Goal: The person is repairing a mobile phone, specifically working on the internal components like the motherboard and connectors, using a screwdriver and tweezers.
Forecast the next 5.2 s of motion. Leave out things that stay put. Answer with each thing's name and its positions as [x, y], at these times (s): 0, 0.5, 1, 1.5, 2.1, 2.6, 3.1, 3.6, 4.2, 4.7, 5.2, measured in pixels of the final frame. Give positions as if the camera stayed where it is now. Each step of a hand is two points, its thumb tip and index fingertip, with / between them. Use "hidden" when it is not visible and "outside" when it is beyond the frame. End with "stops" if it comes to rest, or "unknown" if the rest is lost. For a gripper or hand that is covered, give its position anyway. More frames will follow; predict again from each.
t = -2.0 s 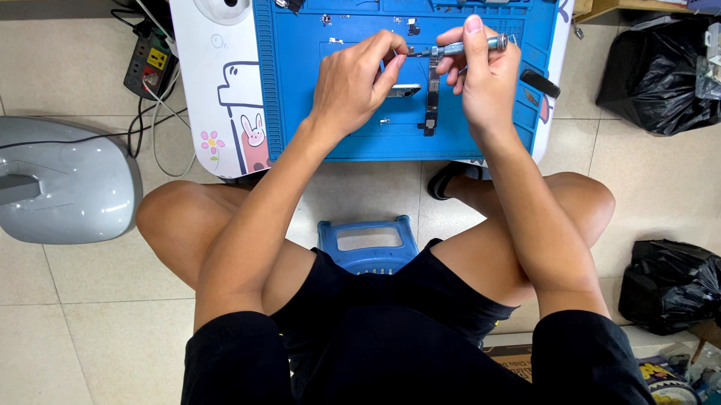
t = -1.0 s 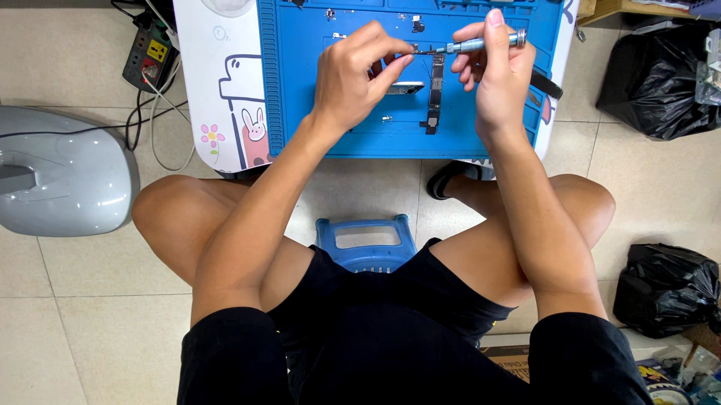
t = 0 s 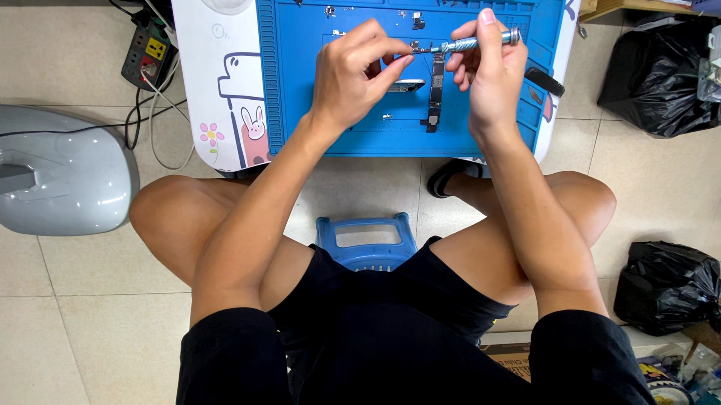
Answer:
light blue metal screwdriver: [469, 43] [467, 43] [465, 42] [475, 37] [448, 56] [424, 73] [415, 74] [415, 74] [413, 73] hidden hidden
opened white phone: [397, 85] [397, 85] [397, 85] [397, 85] [388, 82] stops
left hand: [413, 55]/[410, 53] [414, 53]/[411, 52] [410, 52]/[406, 50] [419, 68]/[405, 58] [372, 82]/[377, 73] [372, 79]/[373, 78] [372, 81]/[372, 78] [372, 81]/[373, 77] [373, 79]/[373, 75] stops
right hand: [488, 18]/[453, 39] [485, 18]/[452, 37] [481, 19]/[450, 36] [494, 14]/[477, 35] [456, 36]/[456, 48] [399, 67]/[414, 75] [392, 69]/[406, 77] [391, 68]/[407, 76] [390, 68]/[404, 70] [397, 68]/[393, 65] [392, 66]/[393, 64]

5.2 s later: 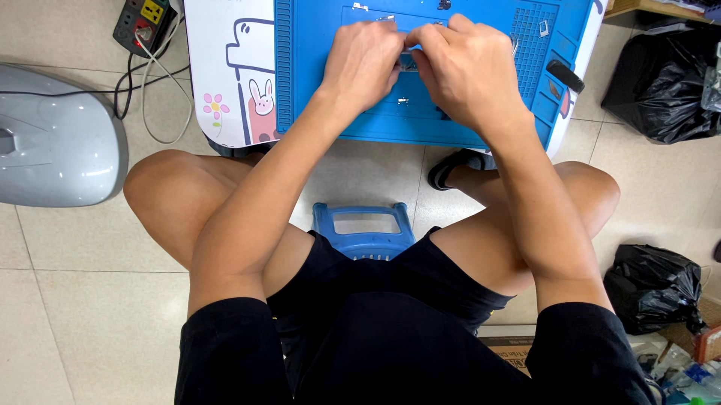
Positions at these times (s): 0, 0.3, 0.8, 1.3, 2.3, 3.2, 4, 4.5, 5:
light blue metal screwdriver: hidden hidden hidden hidden hidden hidden hidden [463, 52] [517, 26]
left hand: [394, 57]/[390, 53] [391, 54]/[389, 53] [394, 57]/[389, 53] [394, 57]/[390, 50] [392, 62]/[388, 50] [391, 61]/[384, 54] [393, 63]/[385, 55] [390, 62]/[386, 57] [418, 58]/[388, 52]
right hand: [419, 46]/[421, 44] [424, 50]/[417, 41] [421, 46]/[417, 43] [421, 49]/[416, 40] [415, 46]/[412, 38] [407, 46]/[419, 46] [416, 52]/[423, 47] [444, 38]/[444, 30] outside/[531, 15]

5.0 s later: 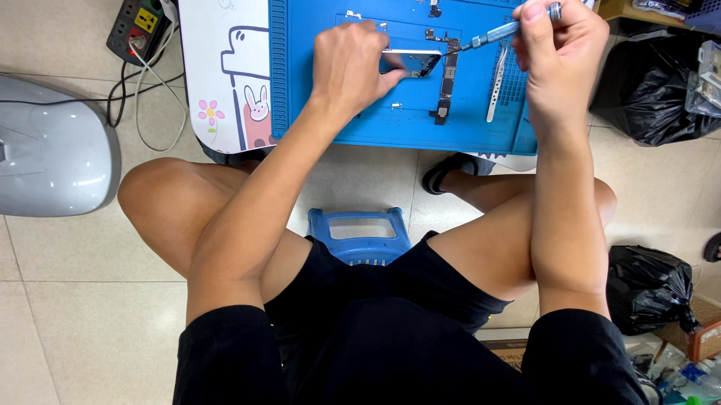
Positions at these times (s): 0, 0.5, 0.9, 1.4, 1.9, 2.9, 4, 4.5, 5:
light blue metal screwdriver: [504, 30] [542, 15] [600, 18] [586, 23] [556, 33] stops
metal tweezers: [496, 83] [496, 83] [496, 83] [496, 83] [496, 83] outside outside [434, 64] [413, 67]
left hand: [409, 64]/[379, 57] [394, 61]/[384, 61] [397, 62]/[381, 63] [384, 68]/[386, 56] [373, 65]/[388, 53] [369, 73]/[385, 55] [365, 72]/[386, 49] [362, 64]/[388, 50] [362, 59]/[386, 52]
right hand: [530, 4]/[517, 21] outside/[550, 18] [596, 13]/[601, 24] [571, 37]/[581, 31] [515, 53]/[525, 64] outside outside [447, 66]/[443, 64] [424, 70]/[421, 66]

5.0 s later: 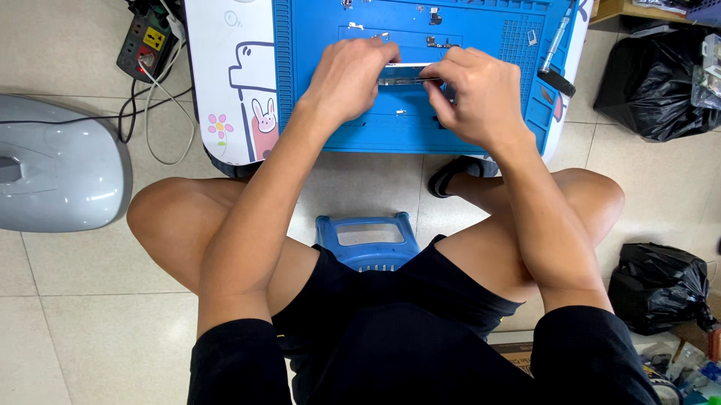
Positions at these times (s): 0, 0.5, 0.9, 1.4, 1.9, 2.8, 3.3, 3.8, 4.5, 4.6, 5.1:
left hand: [367, 71]/[390, 63] [375, 76]/[383, 65] [384, 78]/[381, 71] stops

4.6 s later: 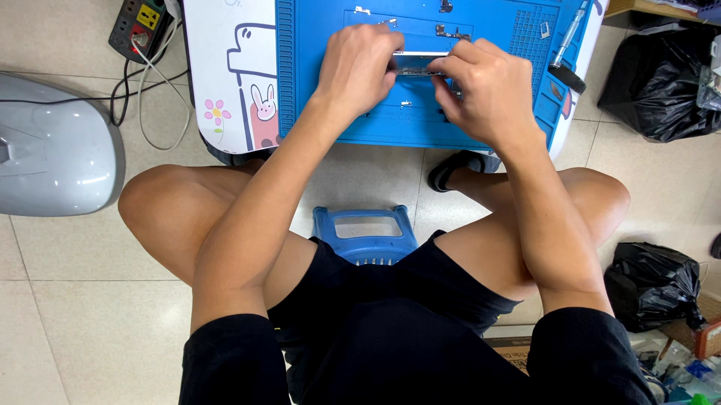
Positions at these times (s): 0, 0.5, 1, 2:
metal tweezers: [429, 73] [429, 74] [428, 74] [536, 64]
left hand: [388, 63]/[388, 61] [388, 64]/[388, 60] [388, 65]/[388, 59] [420, 42]/[388, 71]
right hand: [436, 75]/[435, 68] [435, 74]/[434, 68] [435, 75]/[434, 68] [540, 69]/[542, 64]

